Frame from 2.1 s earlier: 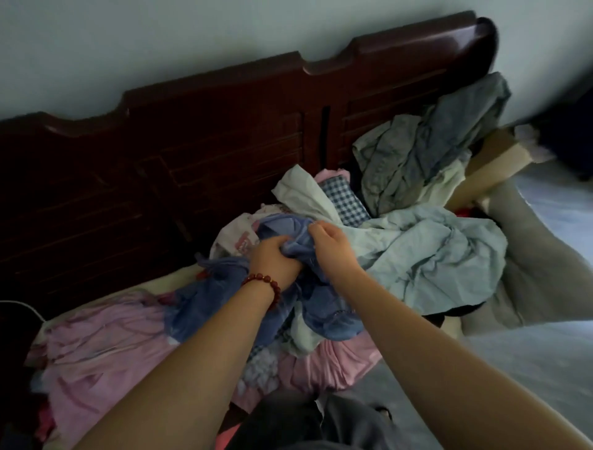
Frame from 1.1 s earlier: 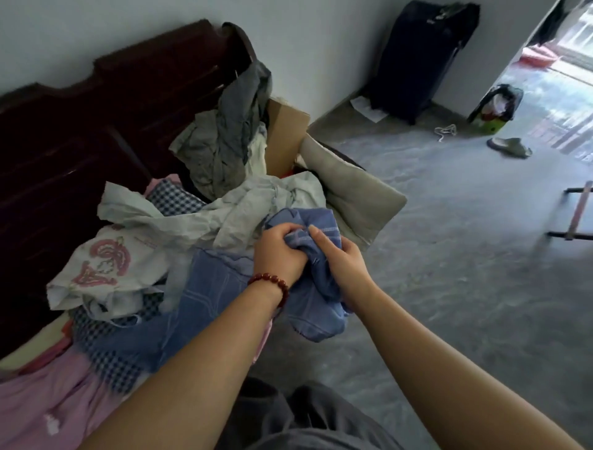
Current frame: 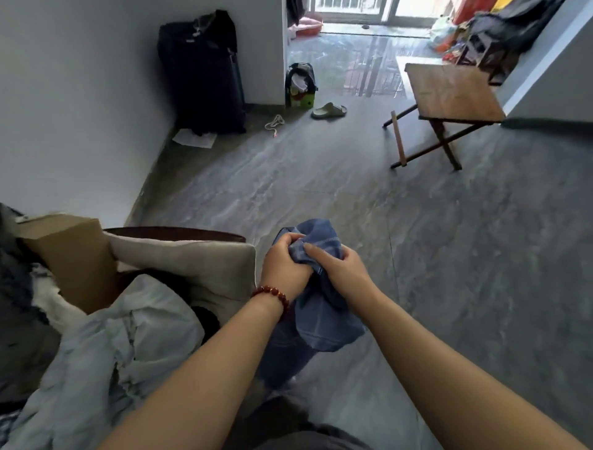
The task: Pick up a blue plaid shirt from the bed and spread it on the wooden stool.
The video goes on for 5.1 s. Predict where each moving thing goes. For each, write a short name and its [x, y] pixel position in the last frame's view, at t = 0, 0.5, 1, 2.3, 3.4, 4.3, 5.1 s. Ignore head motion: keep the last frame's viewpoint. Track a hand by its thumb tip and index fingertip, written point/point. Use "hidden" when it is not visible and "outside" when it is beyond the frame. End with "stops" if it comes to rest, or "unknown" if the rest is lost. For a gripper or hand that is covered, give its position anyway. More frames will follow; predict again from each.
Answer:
blue plaid shirt: [310, 295] [358, 196] [445, 156] [496, 59] [551, 14] outside outside
left hand: [312, 258]/[309, 241] [346, 179]/[358, 164] [441, 138]/[437, 112] [504, 40]/[507, 36] outside outside outside
right hand: [306, 246]/[306, 248] [383, 175]/[379, 175] [467, 125]/[464, 119] [521, 40]/[519, 38] outside outside outside

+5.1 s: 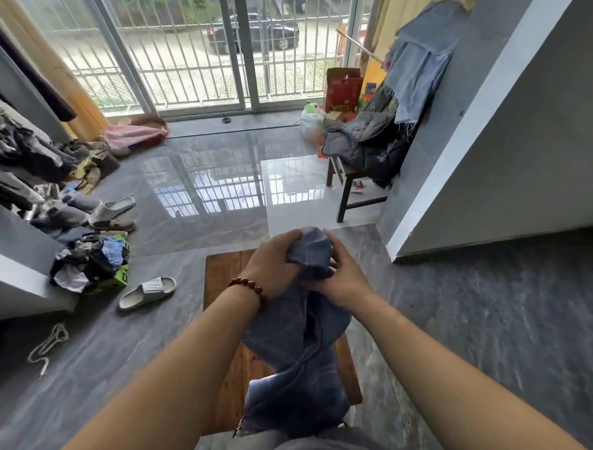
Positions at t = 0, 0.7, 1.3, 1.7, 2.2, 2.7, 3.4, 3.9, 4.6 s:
blue plaid shirt: [298, 329] [292, 336] [284, 344] [279, 339] [283, 341] [279, 343] [319, 350] [347, 375] outside
left hand: [303, 255]/[307, 236] [274, 265]/[278, 263] [295, 287]/[291, 269] [270, 271]/[260, 258] [255, 252]/[265, 250] [285, 265]/[274, 259] [303, 250]/[302, 258] [340, 292]/[338, 292] outside/[232, 449]
right hand: [299, 278]/[315, 234] [320, 265]/[324, 252] [286, 281]/[311, 243] [308, 271]/[300, 261] [321, 262]/[309, 261] [316, 275]/[315, 287] [318, 290]/[348, 269] [374, 300]/[378, 296] [358, 423]/[350, 419]

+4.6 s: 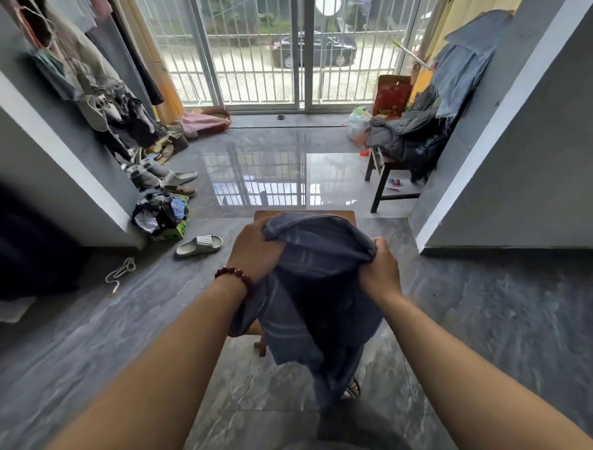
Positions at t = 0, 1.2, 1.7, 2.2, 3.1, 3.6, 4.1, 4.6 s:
blue plaid shirt: [311, 297] [265, 368] [283, 291] [331, 238] [322, 180] [317, 176] [314, 177] [309, 141]
left hand: [283, 235]/[293, 222] [265, 291]/[261, 284] [275, 230]/[269, 222] [337, 183]/[340, 176] [307, 140]/[305, 142] [313, 145]/[313, 133] [312, 147]/[306, 145] [290, 108]/[292, 110]
right hand: [368, 254]/[363, 250] [312, 330]/[310, 339] [338, 270]/[325, 251] [327, 216]/[328, 208] [319, 155]/[329, 147] [318, 161]/[322, 161] [323, 147]/[324, 146] [340, 112]/[340, 104]

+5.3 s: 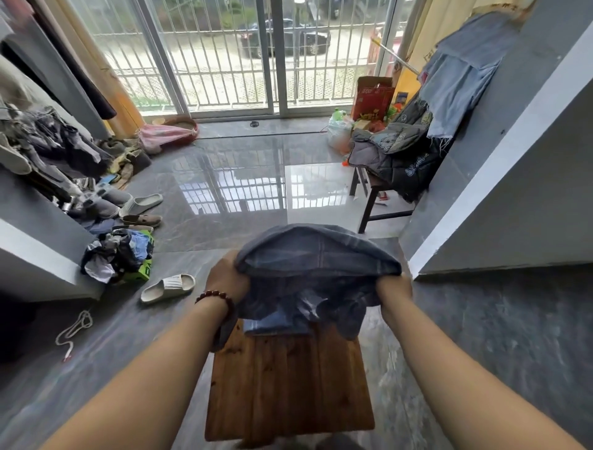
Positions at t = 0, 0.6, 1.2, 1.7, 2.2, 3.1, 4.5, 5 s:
blue plaid shirt: [310, 278] [335, 318] [332, 317] [293, 280] [273, 228] [282, 130] [269, 204] [276, 253]
left hand: [242, 266]/[246, 260] [269, 323]/[270, 320] [299, 323]/[289, 313] [251, 269]/[253, 270] [249, 215]/[244, 205] [237, 111]/[230, 104] [207, 199]/[214, 194] [219, 264]/[223, 262]
right hand: [384, 275]/[377, 268] [388, 334]/[390, 323] [367, 314]/[362, 310] [326, 285]/[325, 283] [303, 221]/[304, 217] [315, 125]/[322, 119] [333, 212]/[324, 203] [324, 266]/[322, 259]

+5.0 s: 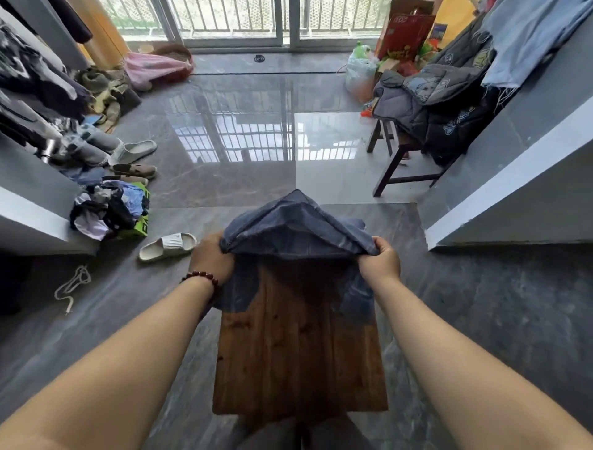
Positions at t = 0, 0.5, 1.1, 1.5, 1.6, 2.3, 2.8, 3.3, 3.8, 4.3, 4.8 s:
blue plaid shirt: [298, 237] [303, 278] [301, 284] [302, 290] [301, 291] [297, 295] [301, 303] [301, 304] [303, 315] stops
left hand: [228, 248]/[232, 244] [256, 319]/[246, 306] [270, 351]/[266, 327] [264, 356]/[268, 350] [255, 361]/[261, 356] [281, 361]/[285, 327] [276, 401]/[282, 388] [283, 402]/[283, 386] [284, 426]/[286, 418] [289, 377]/[292, 371] [277, 381]/[281, 368]
right hand: [358, 255]/[356, 246] [365, 300]/[359, 295] [338, 331]/[333, 313] [340, 347]/[333, 340] [343, 350]/[335, 341] [328, 357]/[326, 355] [326, 380]/[324, 374] [323, 392]/[320, 381] [328, 414]/[330, 415] [313, 371]/[310, 360] [303, 381]/[302, 363]

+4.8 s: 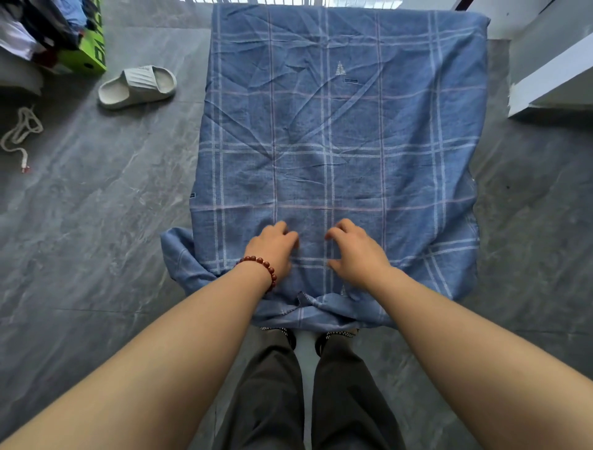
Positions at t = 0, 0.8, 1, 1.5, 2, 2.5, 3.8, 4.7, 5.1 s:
blue plaid shirt: [335, 167] [335, 167] [335, 167] [335, 167] [338, 157] [335, 146] [346, 147] [323, 131] [322, 129]
left hand: [288, 256]/[295, 241] [241, 193]/[244, 167] [237, 168]/[237, 145] [237, 101]/[237, 92] [217, 99]/[211, 95] [219, 86]/[235, 75] [276, 41]/[288, 54] [210, 18]/[217, 19] [209, 32]/[216, 14]
right hand: [328, 260]/[327, 236] [284, 203]/[294, 170] [275, 184]/[284, 153] [252, 113]/[260, 89] [232, 93]/[241, 78] [243, 66]/[238, 79] [294, 52]/[295, 60] [248, 31]/[255, 47] [250, 30]/[242, 35]

